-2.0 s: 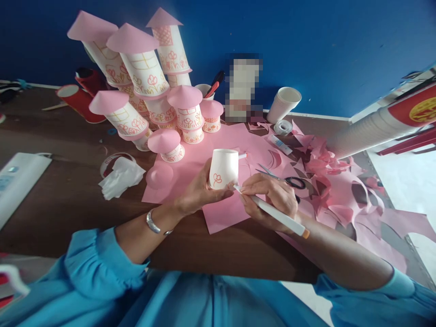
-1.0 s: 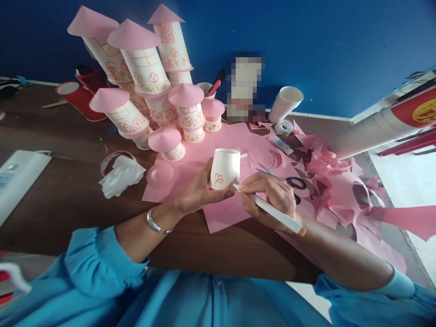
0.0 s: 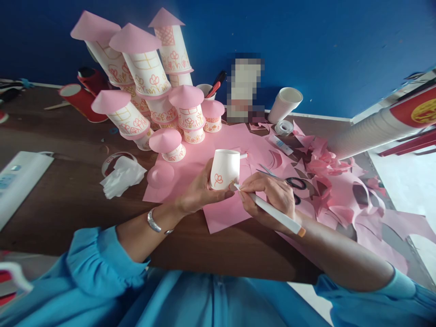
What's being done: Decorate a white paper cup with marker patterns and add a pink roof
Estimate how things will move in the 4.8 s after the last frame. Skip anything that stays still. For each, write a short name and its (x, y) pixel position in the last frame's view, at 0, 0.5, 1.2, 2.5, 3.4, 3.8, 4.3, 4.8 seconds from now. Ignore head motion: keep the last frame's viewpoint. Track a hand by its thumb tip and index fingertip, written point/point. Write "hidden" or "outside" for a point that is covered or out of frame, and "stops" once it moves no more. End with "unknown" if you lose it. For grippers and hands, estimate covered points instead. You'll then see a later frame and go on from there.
white marker with orange end: (270, 210) (269, 210) (277, 200) (271, 205) stops

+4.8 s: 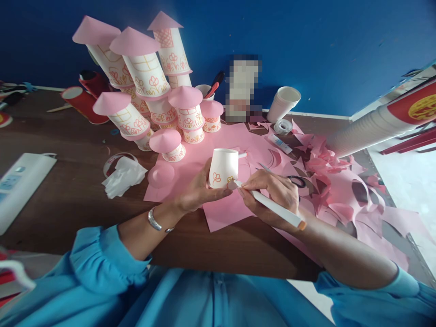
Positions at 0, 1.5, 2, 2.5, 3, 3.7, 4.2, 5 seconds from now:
white marker with orange end: (270, 204) (288, 199) (277, 167) (256, 172) (303, 192) (272, 210) (270, 207) (270, 205)
left hand: (236, 193)/(232, 171) (234, 193)/(238, 162) (226, 186)/(234, 161) (233, 196)/(237, 161) (227, 187)/(235, 167) (233, 191)/(241, 170) (232, 191)/(238, 175) (234, 190)/(239, 173)
right hand: (242, 184)/(246, 193) (249, 183)/(254, 186) (252, 175)/(260, 144) (228, 190)/(240, 150) (288, 191)/(269, 160) (249, 196)/(247, 202) (248, 193)/(245, 198) (249, 191)/(248, 198)

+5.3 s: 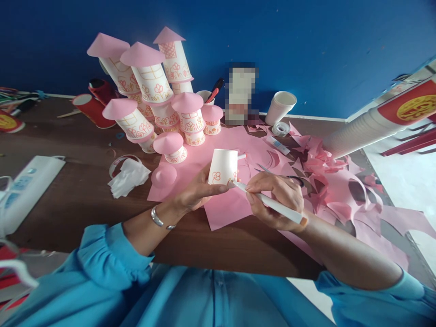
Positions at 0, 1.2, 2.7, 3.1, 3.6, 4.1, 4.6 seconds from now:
left hand: (233, 188)/(240, 169) (230, 190)/(236, 173) (233, 189)/(241, 161) (233, 188)/(241, 158) (233, 189)/(242, 167) (230, 189)/(238, 168) (233, 190)/(238, 173)

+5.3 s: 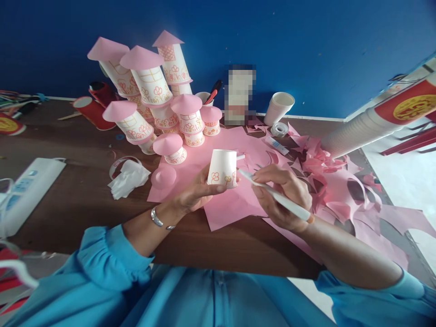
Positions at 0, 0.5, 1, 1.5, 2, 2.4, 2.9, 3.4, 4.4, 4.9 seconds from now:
white marker with orange end: (277, 196) (274, 194) (265, 175) (264, 187) (266, 207) stops
left hand: (228, 189)/(236, 170) (226, 185)/(235, 166) (224, 177)/(236, 162) (231, 189)/(238, 171) (232, 189)/(237, 160) (230, 191)/(234, 175) (231, 191)/(235, 177) (231, 191)/(237, 172) (233, 193)/(235, 177) (235, 193)/(241, 168)
right hand: (252, 186)/(253, 185) (249, 184)/(251, 179) (239, 184)/(247, 164) (245, 190)/(242, 170) (248, 195)/(246, 196) (246, 194)/(244, 197) (246, 194)/(243, 197) (249, 192)/(245, 197) (247, 194)/(244, 197) (249, 190)/(246, 195)

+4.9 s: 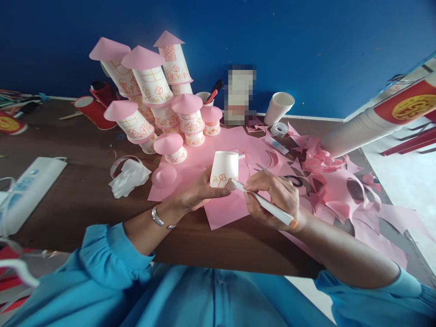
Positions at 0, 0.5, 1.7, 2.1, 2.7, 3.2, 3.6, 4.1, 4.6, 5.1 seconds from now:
white marker with orange end: (265, 203) (265, 204) (265, 207) (277, 206) (260, 165) (248, 173) (285, 192) (266, 209) (265, 208) (264, 204)
left hand: (235, 192)/(241, 167) (233, 191)/(241, 169) (233, 189)/(239, 171) (233, 190)/(240, 172) (223, 182)/(236, 165) (234, 195)/(238, 165) (227, 186)/(236, 169) (230, 186)/(238, 165) (231, 187)/(238, 172) (230, 187)/(235, 173)
right hand: (249, 189)/(246, 194) (249, 191)/(246, 195) (248, 192)/(245, 197) (253, 195)/(250, 191) (232, 190)/(249, 153) (228, 195)/(234, 161) (263, 187)/(254, 169) (250, 194)/(245, 199) (249, 195)/(244, 199) (248, 192)/(244, 197)

